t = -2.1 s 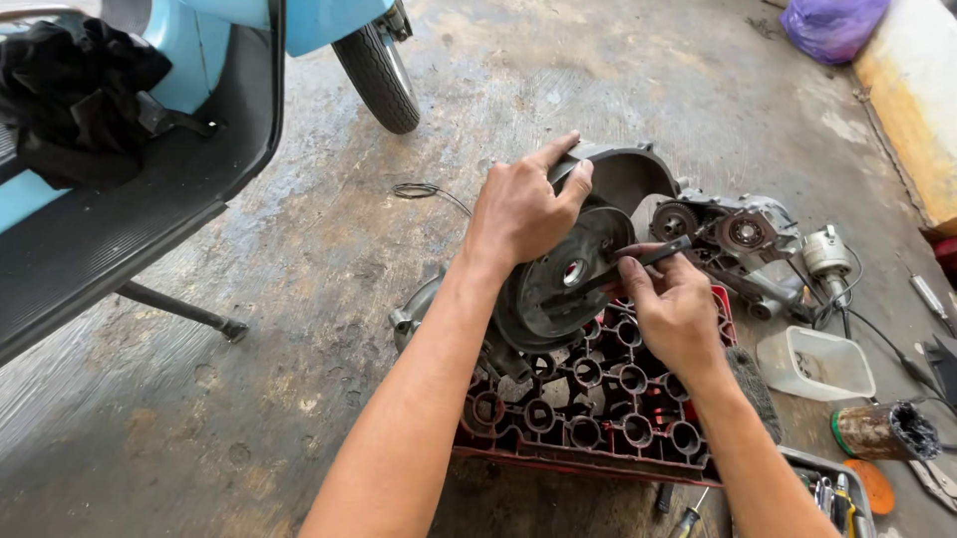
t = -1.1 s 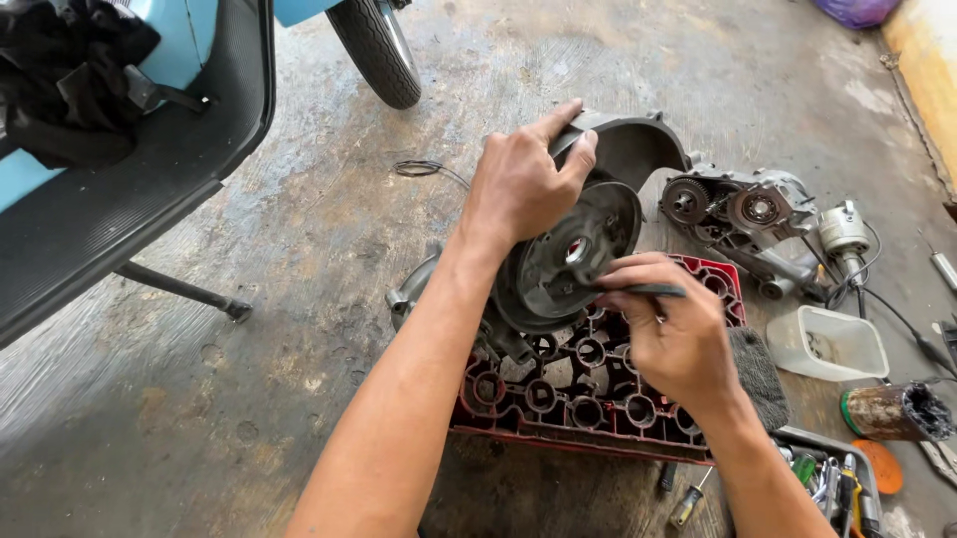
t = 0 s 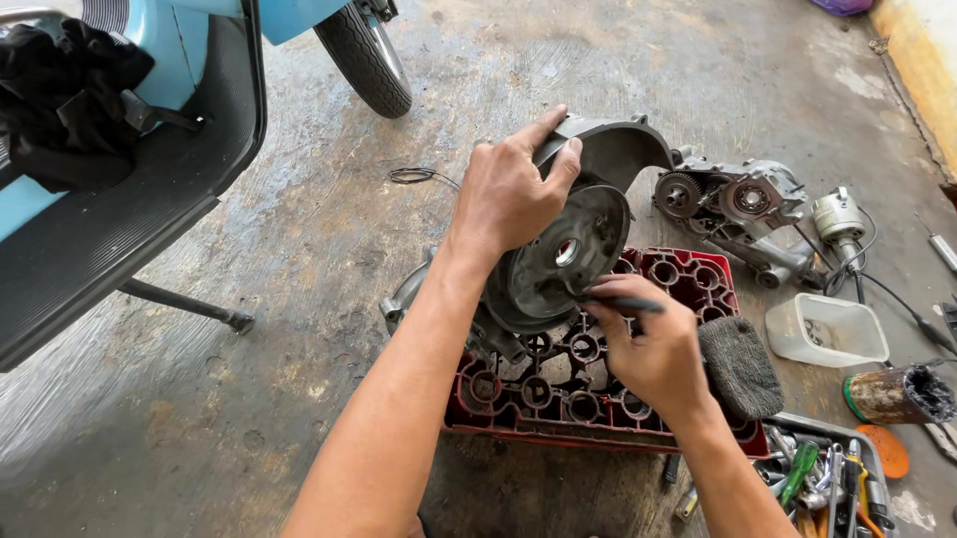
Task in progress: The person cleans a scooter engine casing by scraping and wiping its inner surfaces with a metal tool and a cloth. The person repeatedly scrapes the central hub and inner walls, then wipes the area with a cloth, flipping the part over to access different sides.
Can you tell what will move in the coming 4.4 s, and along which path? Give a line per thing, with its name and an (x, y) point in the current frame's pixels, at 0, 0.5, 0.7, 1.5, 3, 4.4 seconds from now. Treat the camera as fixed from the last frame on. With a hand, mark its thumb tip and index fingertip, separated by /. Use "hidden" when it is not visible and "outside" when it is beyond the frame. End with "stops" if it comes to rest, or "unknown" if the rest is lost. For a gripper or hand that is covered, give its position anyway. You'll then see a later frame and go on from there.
flat dark metal scraper: (616, 302) (591, 332) (616, 281) (621, 288) (663, 276) (626, 189)
right hand: (589, 303)/(595, 293) (555, 320)/(563, 309) (569, 289)/(576, 285) (574, 283)/(580, 275) (613, 279)/(629, 269) (573, 222)/(583, 211)

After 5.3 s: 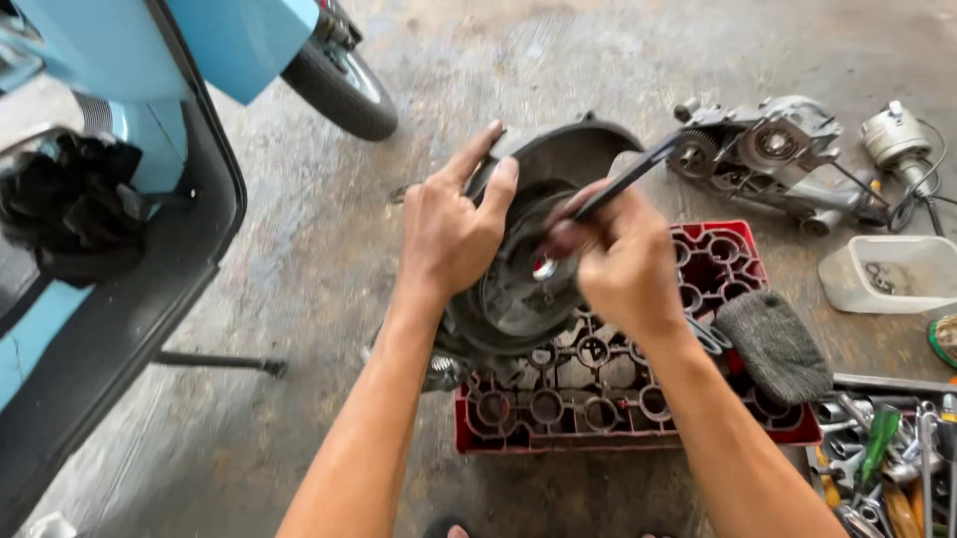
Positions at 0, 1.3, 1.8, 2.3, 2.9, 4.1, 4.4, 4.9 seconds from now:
dark grey metal engine casing: (523, 267) (545, 261) (554, 255) (547, 252) (525, 260) (553, 270) (568, 272) (556, 257)
flat dark metal scraper: (616, 185) (650, 236) (678, 295) (638, 326) (623, 301) (661, 278) (644, 288) (641, 276)
left hand: (511, 159)/(504, 121) (513, 153)/(517, 118) (501, 133)/(507, 112) (494, 133)/(496, 116) (491, 140)/(491, 121) (555, 183)/(529, 132) (530, 205)/(511, 154) (509, 180)/(482, 131)
right hand: (556, 221)/(563, 212) (613, 233)/(608, 236) (649, 288)/(652, 284) (619, 313)/(613, 297) (644, 346)/(615, 307) (669, 310)/(656, 277) (654, 323)/(647, 290) (658, 322)/(650, 286)

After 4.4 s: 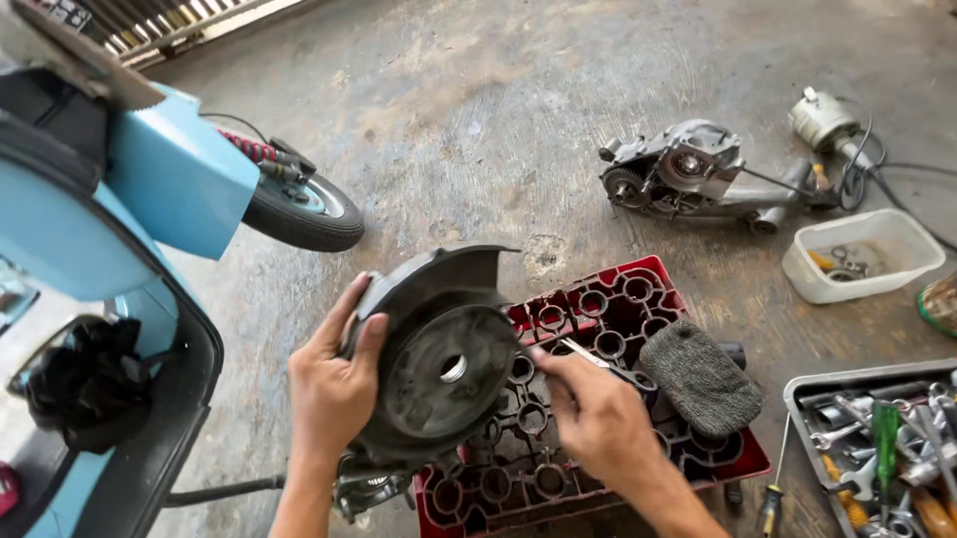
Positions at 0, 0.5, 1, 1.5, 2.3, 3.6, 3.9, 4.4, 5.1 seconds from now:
dark grey metal engine casing: (441, 369) (437, 354) (438, 360) (432, 348) (449, 352) (455, 371) (453, 371) (454, 378) (458, 381)
flat dark metal scraper: (532, 356) (530, 344) (524, 358) (508, 323) (509, 314) (525, 398) (528, 381) (537, 369) (544, 385)
left hand: (381, 326)/(365, 281) (359, 309)/(338, 269) (365, 282)/(366, 252) (360, 273)/(346, 253) (392, 262)/(383, 247) (454, 309)/(385, 256) (453, 313)/(383, 256) (460, 317)/(388, 262) (462, 321)/(391, 263)
right hand: (549, 387)/(536, 357) (557, 383)/(539, 351) (537, 392)/(529, 352) (521, 358)/(508, 332) (535, 340)/(508, 327) (530, 412)/(525, 402) (528, 392)/(528, 385) (540, 385)/(538, 371) (534, 394)/(530, 392)

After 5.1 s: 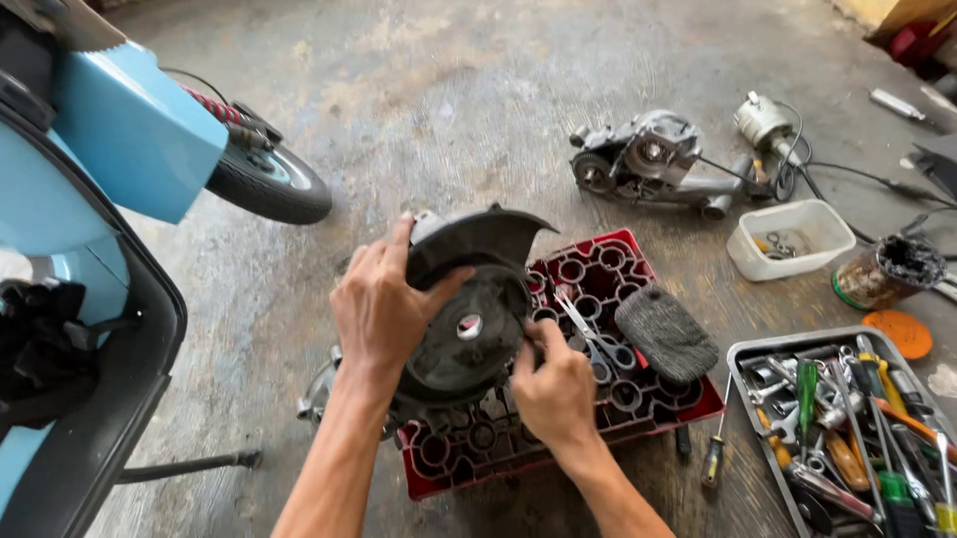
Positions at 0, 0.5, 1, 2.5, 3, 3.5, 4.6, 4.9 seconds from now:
dark grey metal engine casing: (459, 327) (461, 323) (460, 323) (466, 327) (487, 328) (486, 347) (489, 336) (489, 331)
flat dark metal scraper: (532, 338) (523, 350) (522, 365) (538, 352) (566, 325) (581, 313) (575, 334) (567, 347)
left hand: (467, 271)/(400, 215) (467, 269)/(399, 211) (468, 266)/(401, 209) (490, 270)/(430, 212) (509, 264)/(453, 209) stops
right hand: (523, 345)/(520, 344) (506, 352)/(503, 354) (514, 376)/(511, 363) (530, 363)/(532, 353) (564, 350)/(564, 336) (578, 332)/(582, 322) (562, 352)/(565, 342) (553, 365)/(557, 355)

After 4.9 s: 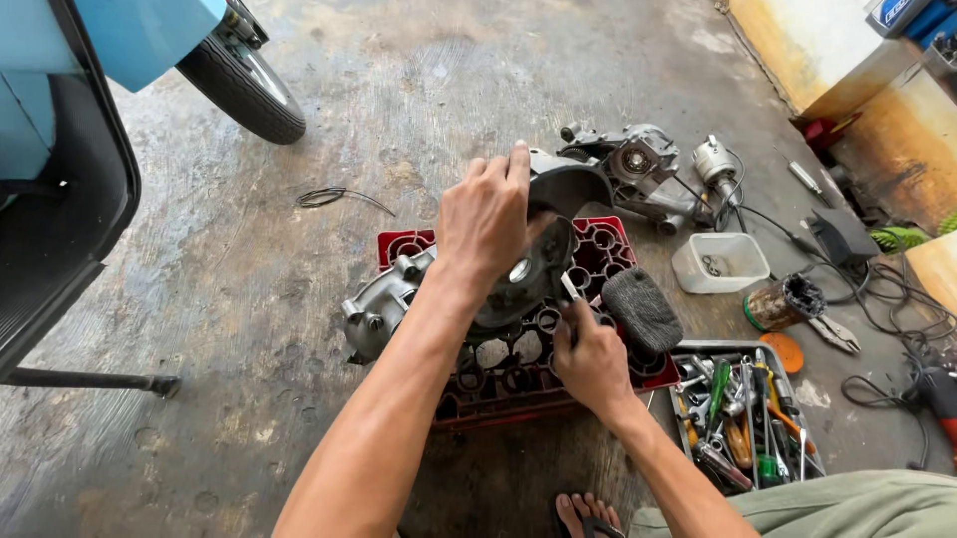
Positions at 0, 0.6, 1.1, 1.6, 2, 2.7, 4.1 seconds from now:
dark grey metal engine casing: (514, 278) (516, 281) (515, 281) (517, 281) (519, 279) (538, 280) (528, 269)
flat dark metal scraper: (567, 312) (554, 329) (553, 328) (551, 328) (550, 327) (540, 351) (508, 338)
left hand: (544, 218)/(517, 150) (550, 221)/(522, 151) (549, 219)/(520, 149) (553, 224)/(523, 152) (551, 225)/(520, 153) (559, 241)/(528, 162) (537, 229)/(500, 152)
right hand: (551, 326)/(555, 319) (552, 347)/(553, 333) (557, 331)/(540, 318) (534, 330)/(531, 322) (541, 338)/(542, 327) (531, 350)/(532, 347) (513, 337)/(512, 339)

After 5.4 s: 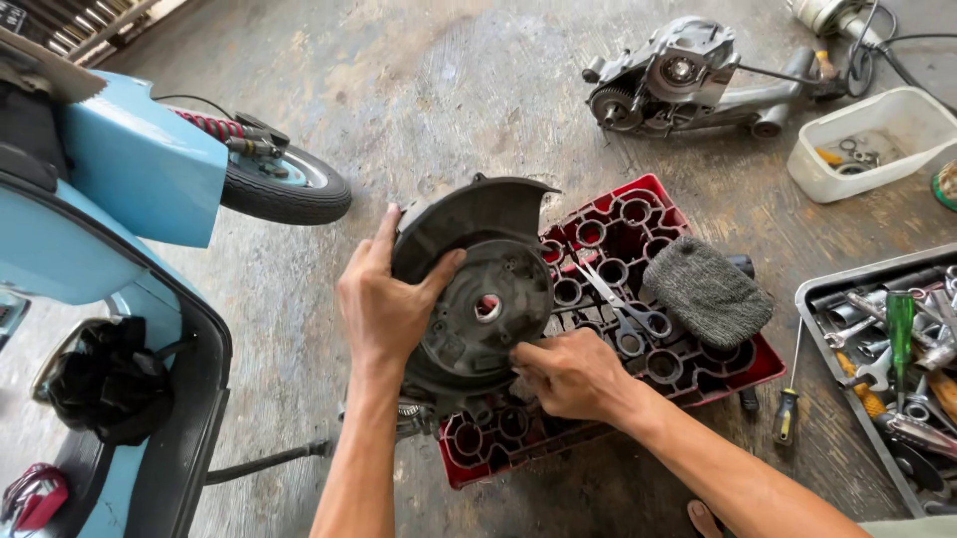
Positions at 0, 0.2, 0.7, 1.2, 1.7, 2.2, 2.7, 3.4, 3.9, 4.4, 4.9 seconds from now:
flat dark metal scraper: (517, 363) (518, 365) (517, 365) (504, 376) (507, 377) (505, 364) (499, 344) (506, 342) (495, 330) (495, 326) (498, 337)
right hand: (527, 364)/(528, 371) (524, 366)/(525, 376) (530, 362)/(523, 370) (516, 378)/(510, 380) (504, 381)/(504, 377) (496, 372)/(497, 362) (492, 358)/(496, 356) (509, 355)/(510, 354) (502, 351)/(498, 347) stops

